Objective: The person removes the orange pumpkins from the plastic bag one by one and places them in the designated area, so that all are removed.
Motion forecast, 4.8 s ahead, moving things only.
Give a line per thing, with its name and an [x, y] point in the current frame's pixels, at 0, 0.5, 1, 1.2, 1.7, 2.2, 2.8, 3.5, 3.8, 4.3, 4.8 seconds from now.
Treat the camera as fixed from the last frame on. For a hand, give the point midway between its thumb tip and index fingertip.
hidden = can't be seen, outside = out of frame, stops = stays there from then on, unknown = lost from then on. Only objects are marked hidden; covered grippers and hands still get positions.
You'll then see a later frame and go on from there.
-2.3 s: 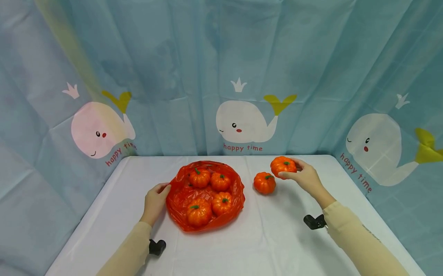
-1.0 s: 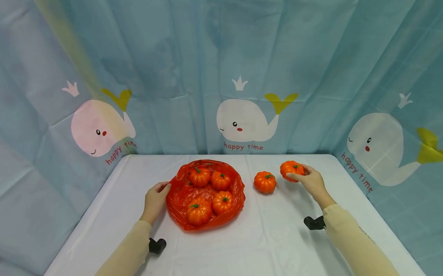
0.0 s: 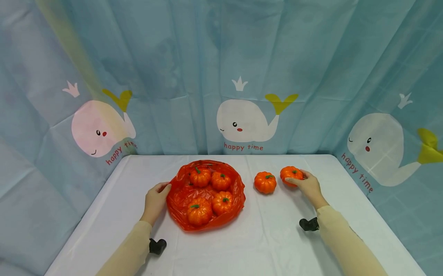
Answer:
right hand: [291, 175] [291, 178] [290, 179] [290, 179] [290, 180] [291, 178] [281, 172] [255, 175] [243, 173] [221, 172] [203, 173]

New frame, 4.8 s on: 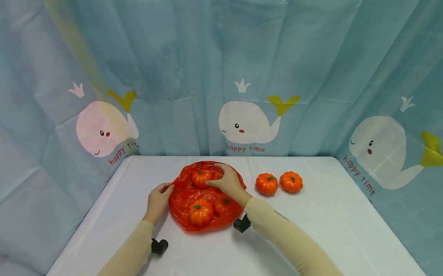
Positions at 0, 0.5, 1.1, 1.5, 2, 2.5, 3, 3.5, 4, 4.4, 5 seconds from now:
orange pumpkin with tall stem: [202, 178] [202, 178] [200, 177] [198, 178] [197, 178] [197, 179] [198, 179] [203, 177] [212, 176] [219, 177] [232, 179]
right hand: [205, 173] [199, 174] [196, 175] [194, 177] [192, 179] [192, 179] [193, 179] [198, 177] [208, 175] [215, 176] [229, 178]

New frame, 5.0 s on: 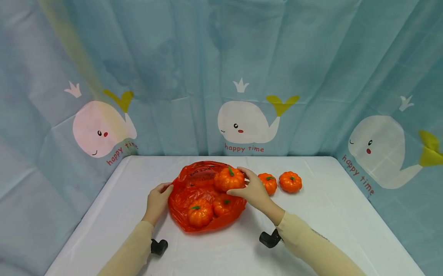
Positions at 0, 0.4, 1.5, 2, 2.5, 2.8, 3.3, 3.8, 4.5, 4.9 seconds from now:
orange pumpkin with tall stem: [230, 179] [247, 180] [295, 172] [308, 172] [317, 173] [318, 176] [316, 181] stops
right hand: [227, 179] [244, 180] [295, 171] [310, 171] [319, 173] [320, 177] [318, 181] [319, 182] [312, 174] [283, 174]

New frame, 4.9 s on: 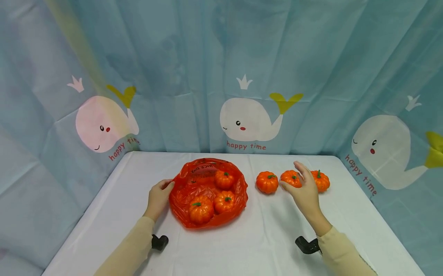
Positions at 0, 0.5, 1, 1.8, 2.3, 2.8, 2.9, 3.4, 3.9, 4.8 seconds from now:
right hand: [285, 173] [251, 177] [221, 186] [197, 200] [195, 203] [193, 206] [192, 206] [194, 208] [194, 210] [193, 200]

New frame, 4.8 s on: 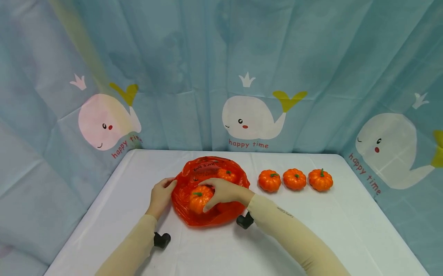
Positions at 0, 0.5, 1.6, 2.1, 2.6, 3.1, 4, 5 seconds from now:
larger orange pumpkin: [201, 200] [208, 198] [220, 198] [227, 198] [235, 200] [249, 204] [273, 212] [277, 211]
right hand: [195, 199] [201, 196] [214, 197] [222, 197] [230, 199] [244, 203] [269, 210] [274, 209]

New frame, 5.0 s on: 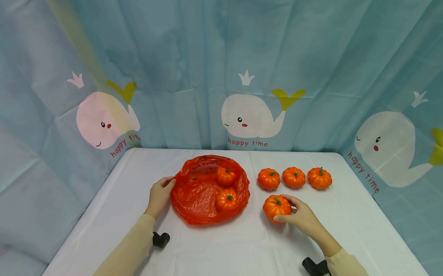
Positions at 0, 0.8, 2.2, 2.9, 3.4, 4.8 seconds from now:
left hand: [169, 180] [169, 180] [169, 180] [169, 180] [170, 179] [199, 188]
right hand: [274, 208] [274, 208] [275, 195] [252, 188] [241, 185] [241, 183]

